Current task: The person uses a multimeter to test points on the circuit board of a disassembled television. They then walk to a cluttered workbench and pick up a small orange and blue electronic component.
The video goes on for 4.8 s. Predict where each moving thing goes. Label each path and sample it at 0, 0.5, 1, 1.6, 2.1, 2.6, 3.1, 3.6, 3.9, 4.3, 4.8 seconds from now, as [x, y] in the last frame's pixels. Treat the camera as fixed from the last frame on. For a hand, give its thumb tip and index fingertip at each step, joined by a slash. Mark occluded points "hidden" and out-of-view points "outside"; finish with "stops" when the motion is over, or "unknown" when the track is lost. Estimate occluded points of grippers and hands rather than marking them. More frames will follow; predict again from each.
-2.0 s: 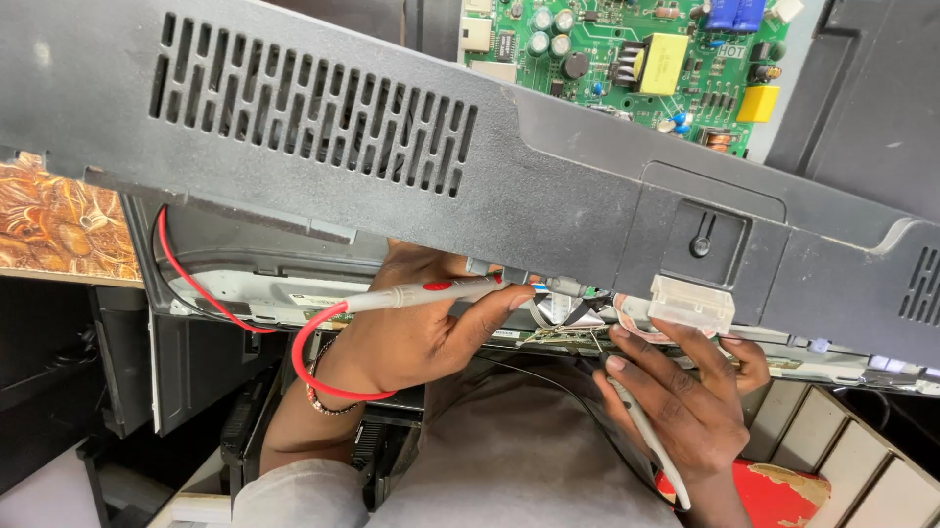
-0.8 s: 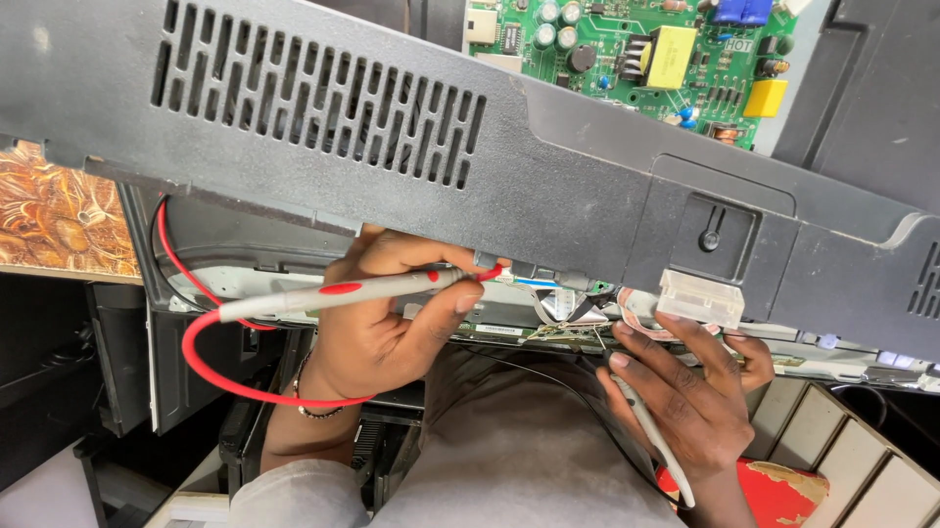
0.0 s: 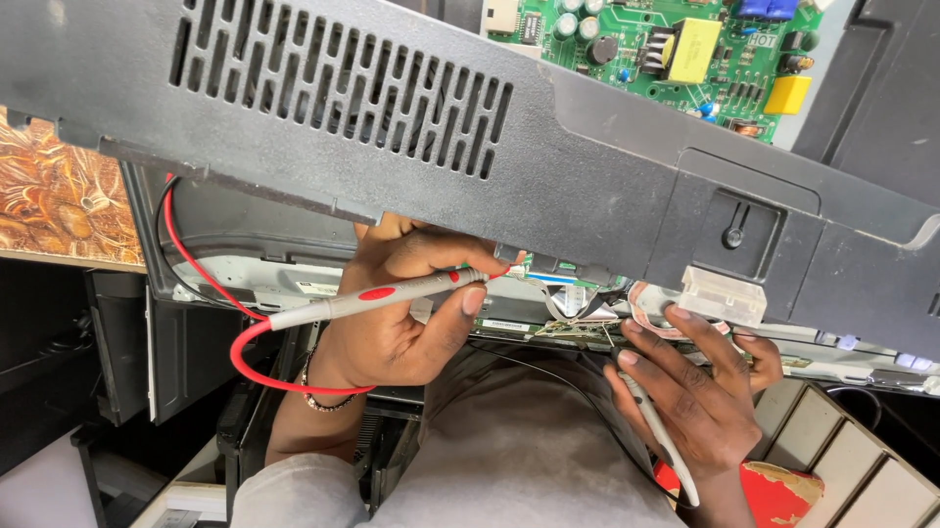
grey multimeter probe with red tip and lead: [385, 293] [401, 295] [393, 295] [386, 296] [398, 292] [411, 287] [406, 287] [398, 283] [411, 287] [422, 276] [463, 269]
grey multimeter probe with black tip and lead: [652, 419] [655, 420] [658, 417] [656, 415] [658, 420] [668, 431] [663, 428] [658, 427] [656, 426] [658, 415] [665, 417]
left hand: [476, 283]/[496, 272] [488, 286]/[504, 274] [488, 289]/[475, 276] [482, 285]/[463, 299] [487, 284]/[497, 266] [499, 289]/[512, 277] [500, 304]/[518, 274] [495, 294]/[507, 267] [505, 289]/[518, 265] [520, 282]/[526, 270] [558, 279]/[512, 293]

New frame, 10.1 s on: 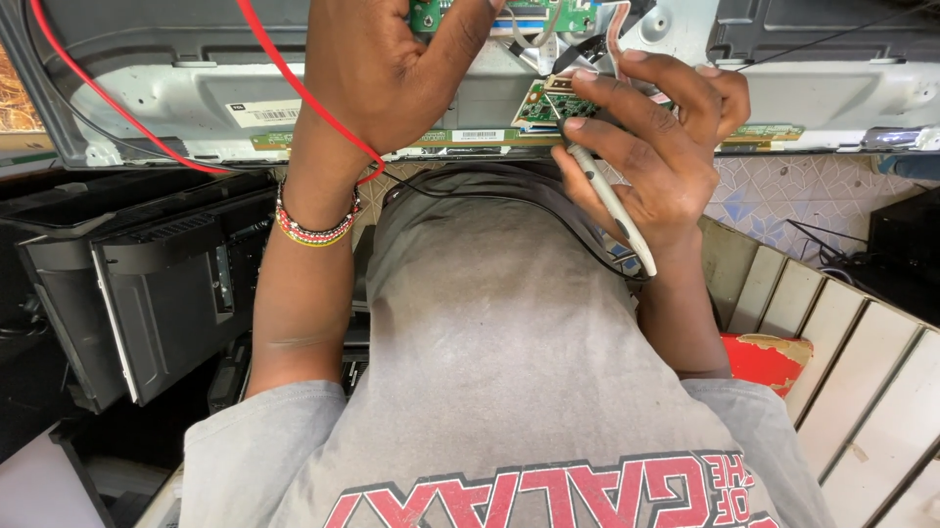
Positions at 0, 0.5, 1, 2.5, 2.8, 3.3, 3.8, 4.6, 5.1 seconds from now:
grey multimeter probe with red tip and lead: hidden hidden outside outside outside outside [331, 11] [284, 36] [306, 39]
grey multimeter probe with black tip and lead: [605, 197] [608, 189] [619, 172] [632, 155] [632, 162] [632, 152] [632, 168] [642, 165] [634, 164]
right hand: [556, 137]/[572, 130] [555, 134]/[572, 126] [560, 121]/[575, 111] [573, 113]/[584, 103] [572, 120]/[585, 107] [576, 105]/[585, 101] [569, 144]/[590, 112] [574, 151]/[594, 98] [571, 151]/[584, 109]

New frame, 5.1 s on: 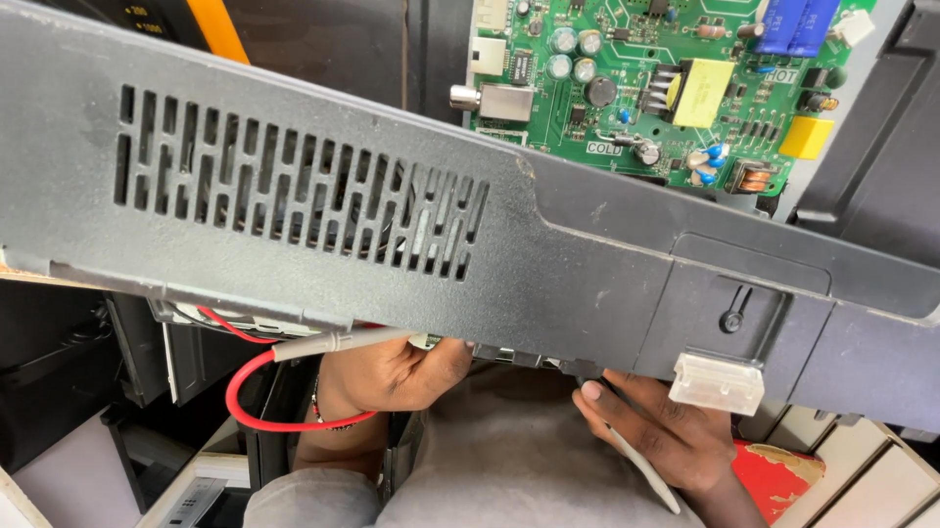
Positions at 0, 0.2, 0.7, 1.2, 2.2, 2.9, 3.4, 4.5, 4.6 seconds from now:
grey multimeter probe with red tip and lead: [360, 339] [372, 327] [389, 328] [390, 339] [388, 342] [388, 341] [287, 379] [313, 357] [311, 355]
grey multimeter probe with black tip and lead: [629, 447] [629, 447] [621, 461] [618, 469] [627, 482] [624, 474] stops
left hand: [465, 342]/[481, 325] [475, 332]/[462, 337] [480, 355]/[498, 335] [476, 367]/[491, 352] [473, 368]/[486, 356] [474, 370]/[485, 352] [385, 371]/[394, 336] [399, 356]/[417, 328] [401, 354]/[420, 326]
right hand: [580, 395]/[593, 386] [580, 390]/[597, 386] [570, 389]/[586, 402] [568, 400]/[584, 414] [573, 415]/[592, 429] [570, 403]/[587, 420] stops

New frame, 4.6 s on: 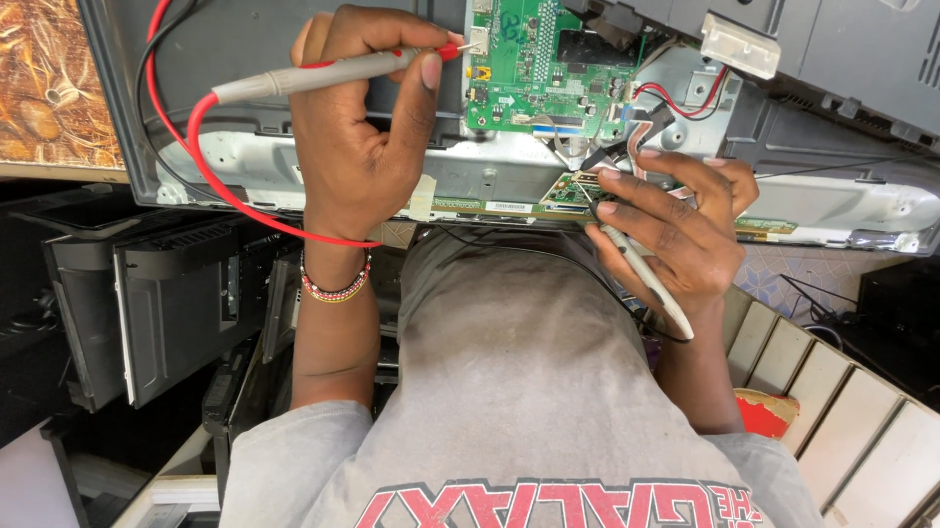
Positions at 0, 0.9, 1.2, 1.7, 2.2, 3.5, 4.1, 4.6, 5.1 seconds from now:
grey multimeter probe with red tip and lead: [338, 72] [337, 76] [337, 75] [337, 76] [338, 76] [412, 88] [382, 165] [370, 215] [444, 154]
grey multimeter probe with black tip and lead: [640, 268] [641, 274] [642, 273] [642, 272] [642, 271] [646, 261] [657, 285] [660, 273] [711, 218]
left hand: [433, 55]/[446, 54] [430, 56]/[445, 56] [429, 58]/[447, 56] [430, 57]/[447, 56] [432, 58]/[447, 54] [508, 76]/[516, 68] [489, 163]/[498, 156] [473, 226]/[484, 198] [504, 119]/[493, 119]
right hand: [585, 218]/[604, 213] [579, 220]/[601, 214] [578, 219]/[600, 213] [579, 217]/[600, 214] [581, 220]/[602, 213] [582, 213]/[603, 204] [594, 259]/[613, 230] [596, 252]/[619, 222] [663, 184]/[650, 191]

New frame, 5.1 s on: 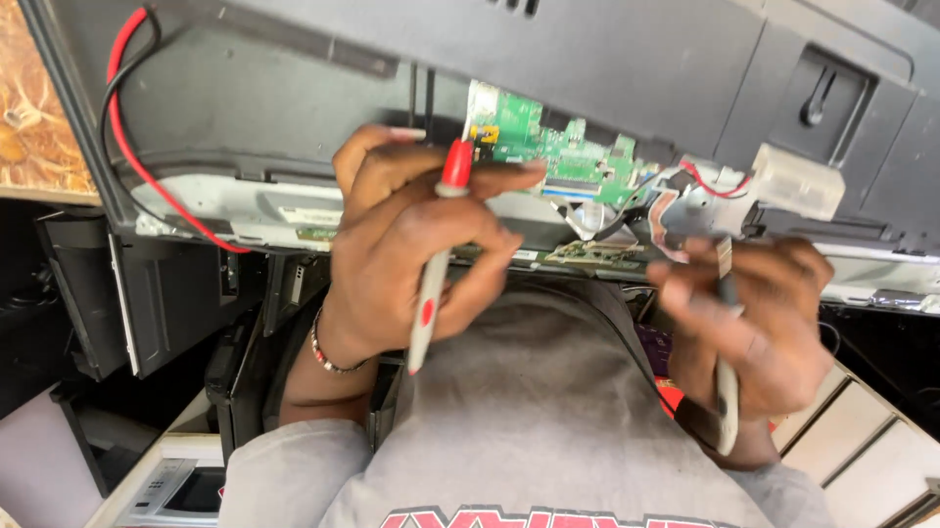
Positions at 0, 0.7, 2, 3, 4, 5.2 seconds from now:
grey multimeter probe with red tip and lead: [438, 261] [468, 237] [479, 232] [477, 228] [480, 226] [466, 234]
grey multimeter probe with black tip and lead: [727, 345] [622, 234] [601, 215] [633, 240] [633, 279] [717, 362]
left hand: [507, 219]/[494, 230] [552, 214]/[513, 201] [553, 193]/[519, 183] [557, 182]/[514, 185] [557, 178]/[514, 186] [536, 226]/[512, 182]
right hand: [678, 295]/[663, 297] [613, 220]/[608, 221] [612, 240]/[591, 186] [630, 186]/[609, 221] [621, 233]/[622, 268] [671, 337]/[692, 304]

